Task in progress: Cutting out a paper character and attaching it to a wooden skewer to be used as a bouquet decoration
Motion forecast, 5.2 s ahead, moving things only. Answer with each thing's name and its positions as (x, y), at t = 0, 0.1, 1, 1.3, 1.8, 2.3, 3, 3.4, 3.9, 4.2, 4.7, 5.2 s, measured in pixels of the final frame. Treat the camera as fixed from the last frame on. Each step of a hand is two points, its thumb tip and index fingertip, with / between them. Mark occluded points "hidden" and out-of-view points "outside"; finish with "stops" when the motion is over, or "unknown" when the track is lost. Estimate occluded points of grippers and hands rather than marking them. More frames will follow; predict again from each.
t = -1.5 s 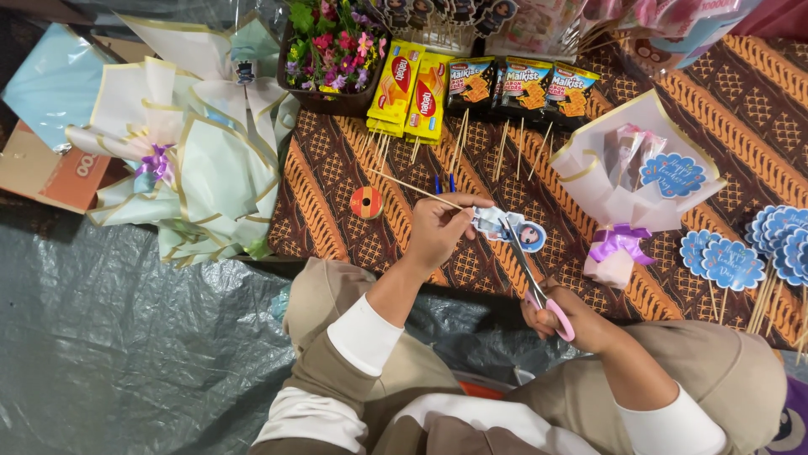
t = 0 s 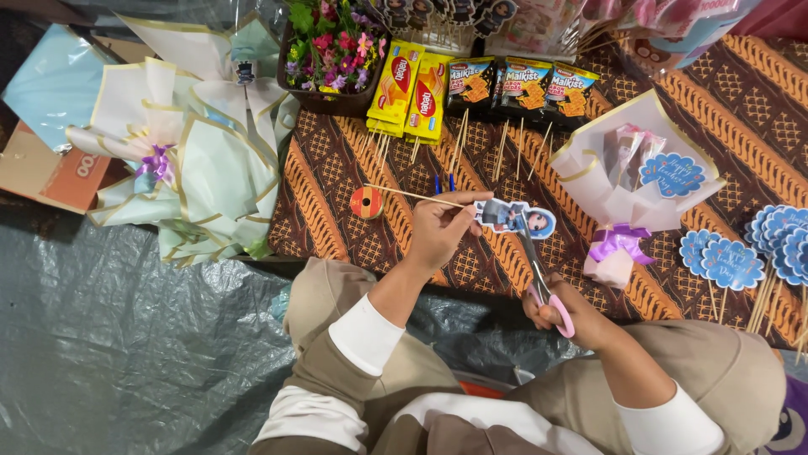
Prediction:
paper girl character on a wooden skewer: (513, 217) (507, 197) (556, 234) (559, 234) (563, 235) (564, 237) (538, 271) (527, 280) (528, 283) (526, 283) (524, 283) (518, 292)
pink-handled scissors: (539, 277) (542, 274) (644, 259) (647, 260) (650, 261) (650, 264) (624, 256) (613, 256) (609, 252) (607, 253) (606, 258) (600, 259)
left hand: (470, 212)/(488, 198) (467, 204)/(479, 181) (522, 249)/(528, 229) (524, 247)/(532, 225) (523, 247)/(532, 226) (524, 249)/(531, 227) (520, 243)/(529, 235) (528, 276)/(533, 261) (531, 280)/(537, 268) (530, 280)/(534, 272) (532, 278)/(534, 268) (527, 281)/(530, 274)
right hand: (543, 313)/(547, 329) (543, 313)/(542, 325) (580, 251)/(577, 249) (579, 249)/(580, 250) (578, 250)/(587, 249) (577, 250)/(592, 246) (553, 274)/(560, 266) (539, 284)/(553, 279) (543, 285)/(547, 277) (539, 285)/(544, 275) (536, 283)/(540, 273) (533, 288)/(541, 285)

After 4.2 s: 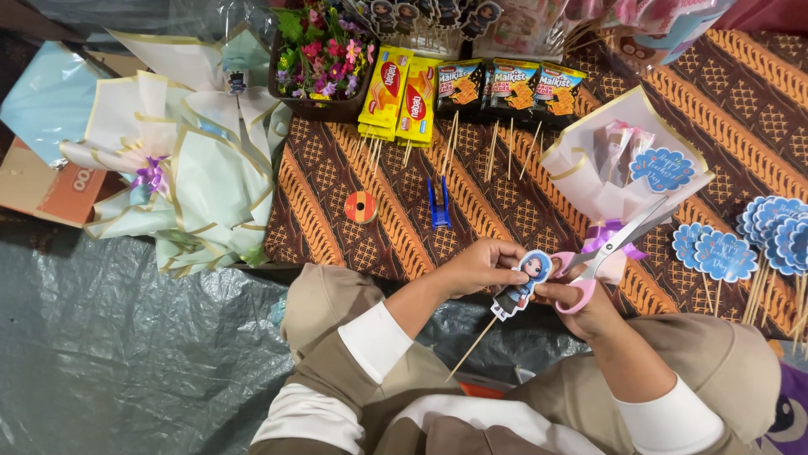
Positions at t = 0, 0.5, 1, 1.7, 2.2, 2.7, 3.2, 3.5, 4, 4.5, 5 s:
paper girl character on a wooden skewer: (521, 286) (519, 285) (514, 294) (515, 294) (515, 287) (517, 290) (518, 294) (517, 291) (499, 243) (500, 243) (504, 248)
pink-handled scissors: (601, 254) (600, 258) (594, 260) (596, 261) (593, 261) (588, 262) (590, 265) (590, 264) (547, 268) (526, 281) (527, 280)
left hand: (525, 282)/(529, 274) (527, 280)/(529, 270) (523, 284)/(525, 276) (523, 285)/(524, 277) (526, 281)/(526, 268) (529, 281)/(528, 248) (528, 285)/(528, 253) (526, 282)/(525, 252) (505, 229)/(492, 207) (507, 232)/(494, 208) (511, 240)/(498, 216)
right hand: (534, 287)/(539, 277) (532, 285)/(536, 275) (529, 290)/(536, 287) (527, 292)/(532, 292) (529, 282)/(528, 272) (531, 283)/(530, 263) (530, 287)/(530, 277) (530, 285)/(531, 272) (535, 296)/(532, 310) (515, 310)/(531, 327) (510, 307)/(532, 326)

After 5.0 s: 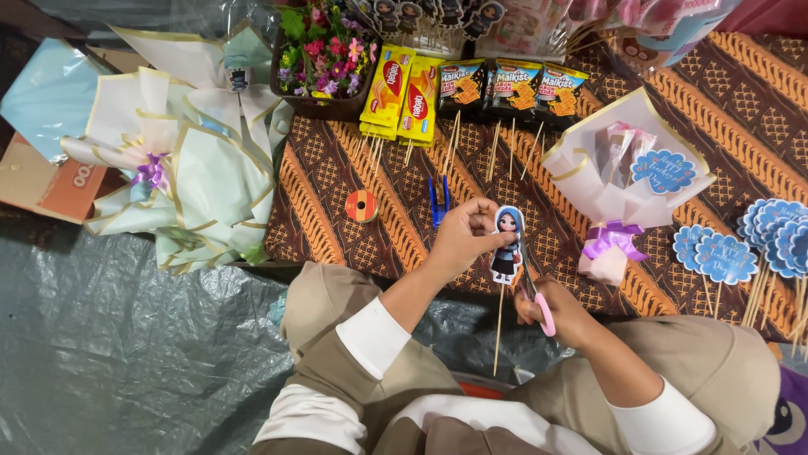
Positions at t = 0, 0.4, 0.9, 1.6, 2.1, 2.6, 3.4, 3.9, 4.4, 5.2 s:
paper girl character on a wooden skewer: (506, 246) (508, 249) (508, 251) (509, 251) (510, 251) (526, 276) (526, 280) (525, 285) (525, 284) (519, 268)
pink-handled scissors: (529, 279) (528, 278) (528, 277) (528, 277) (558, 257) (608, 257) (605, 258) (595, 261) stops
left hand: (513, 239)/(500, 215) (514, 242)/(502, 214) (515, 243)/(504, 216) (516, 244)/(504, 217) (517, 241)/(507, 216) (533, 272)/(527, 244) (536, 273)/(536, 252) (534, 275)/(539, 253) (536, 275)/(541, 249) (534, 263)/(534, 241)
right hand: (512, 306)/(534, 325) (517, 305)/(535, 325) (519, 302)/(534, 326) (517, 301)/(534, 325) (522, 281)/(519, 289) (547, 270)/(548, 268) (542, 273)/(543, 273) (539, 275)/(536, 271) (540, 273)/(537, 269) (536, 274)/(537, 276)

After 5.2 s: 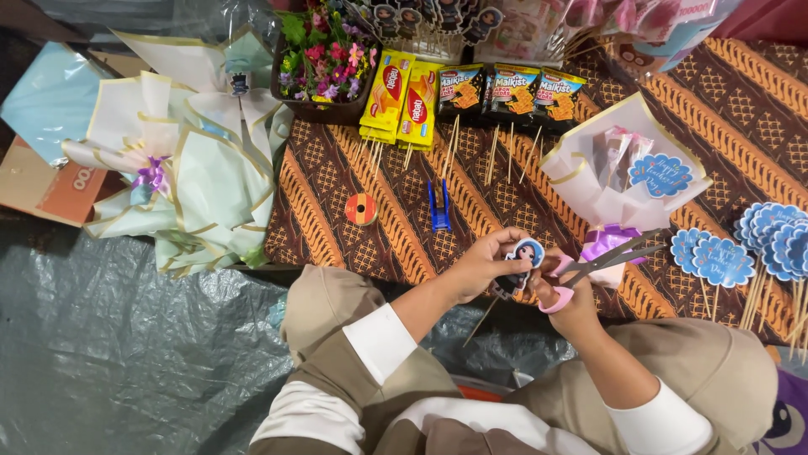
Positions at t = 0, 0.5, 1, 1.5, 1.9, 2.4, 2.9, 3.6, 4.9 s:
paper girl character on a wooden skewer: (516, 270) (510, 257) (500, 250) (487, 237) (494, 240) (499, 242) (504, 250) (501, 246) (501, 254)
pink-handled scissors: (588, 267) (592, 267) (540, 264) (539, 251) (595, 320) (544, 254) (520, 269) stops
left hand: (531, 265)/(531, 244) (519, 248)/(521, 240) (515, 240)/(511, 227) (496, 222)/(480, 195) (495, 221)/(478, 202) (498, 226)/(480, 205) (511, 238)/(496, 209) (505, 227)/(488, 202) (509, 234)/(494, 208)
right hand: (534, 276)/(534, 278) (532, 275)/(531, 289) (520, 291)/(527, 318) (519, 281)/(528, 292) (526, 289)/(537, 258) (521, 285)/(532, 300) (509, 295)/(515, 301) (513, 290)/(516, 299) (513, 292)/(513, 308)

